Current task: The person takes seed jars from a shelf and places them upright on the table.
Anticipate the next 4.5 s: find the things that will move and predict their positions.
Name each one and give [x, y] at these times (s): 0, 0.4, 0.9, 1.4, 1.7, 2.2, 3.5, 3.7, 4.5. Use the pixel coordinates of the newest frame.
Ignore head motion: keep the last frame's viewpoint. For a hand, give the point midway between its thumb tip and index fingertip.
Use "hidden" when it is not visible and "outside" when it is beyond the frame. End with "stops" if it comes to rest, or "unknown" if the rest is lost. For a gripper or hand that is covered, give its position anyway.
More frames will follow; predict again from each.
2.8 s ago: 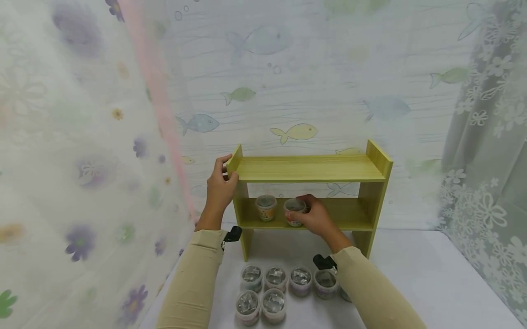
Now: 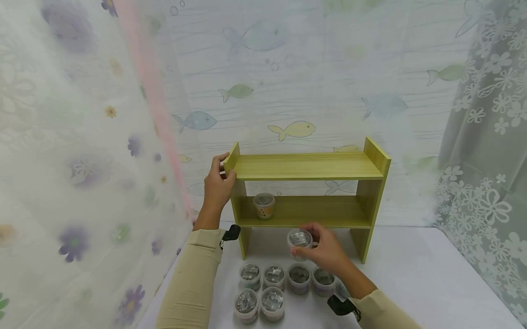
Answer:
clear seed jar with red label: [300, 243] [301, 253] [302, 271] [302, 285] [303, 291] [300, 303] stops
right hand: [293, 239] [294, 250] [295, 267] [296, 282] [297, 288] [295, 299] [293, 300] [293, 301] [293, 292]

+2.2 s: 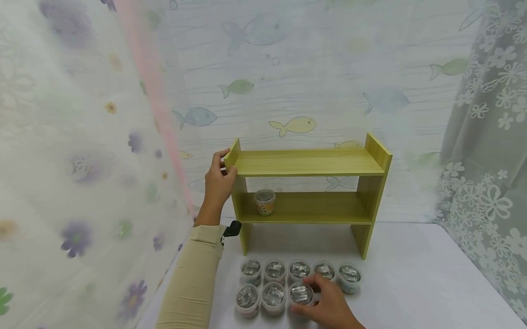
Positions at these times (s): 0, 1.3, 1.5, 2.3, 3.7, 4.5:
right hand: [295, 294] [293, 296] [293, 296] [293, 287] [279, 226] [266, 203]

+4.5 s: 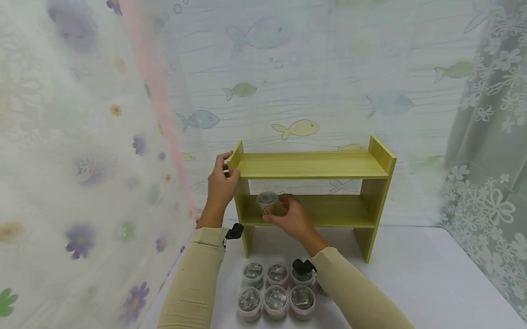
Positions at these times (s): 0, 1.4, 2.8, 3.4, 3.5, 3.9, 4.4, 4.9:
clear seed jar with orange label: [268, 204] [267, 204] [289, 212] [299, 220] [300, 220] [313, 232] [326, 254] [335, 278]
right hand: [269, 205] [262, 198] [282, 206] [292, 214] [293, 215] [306, 229] [318, 249] [327, 271]

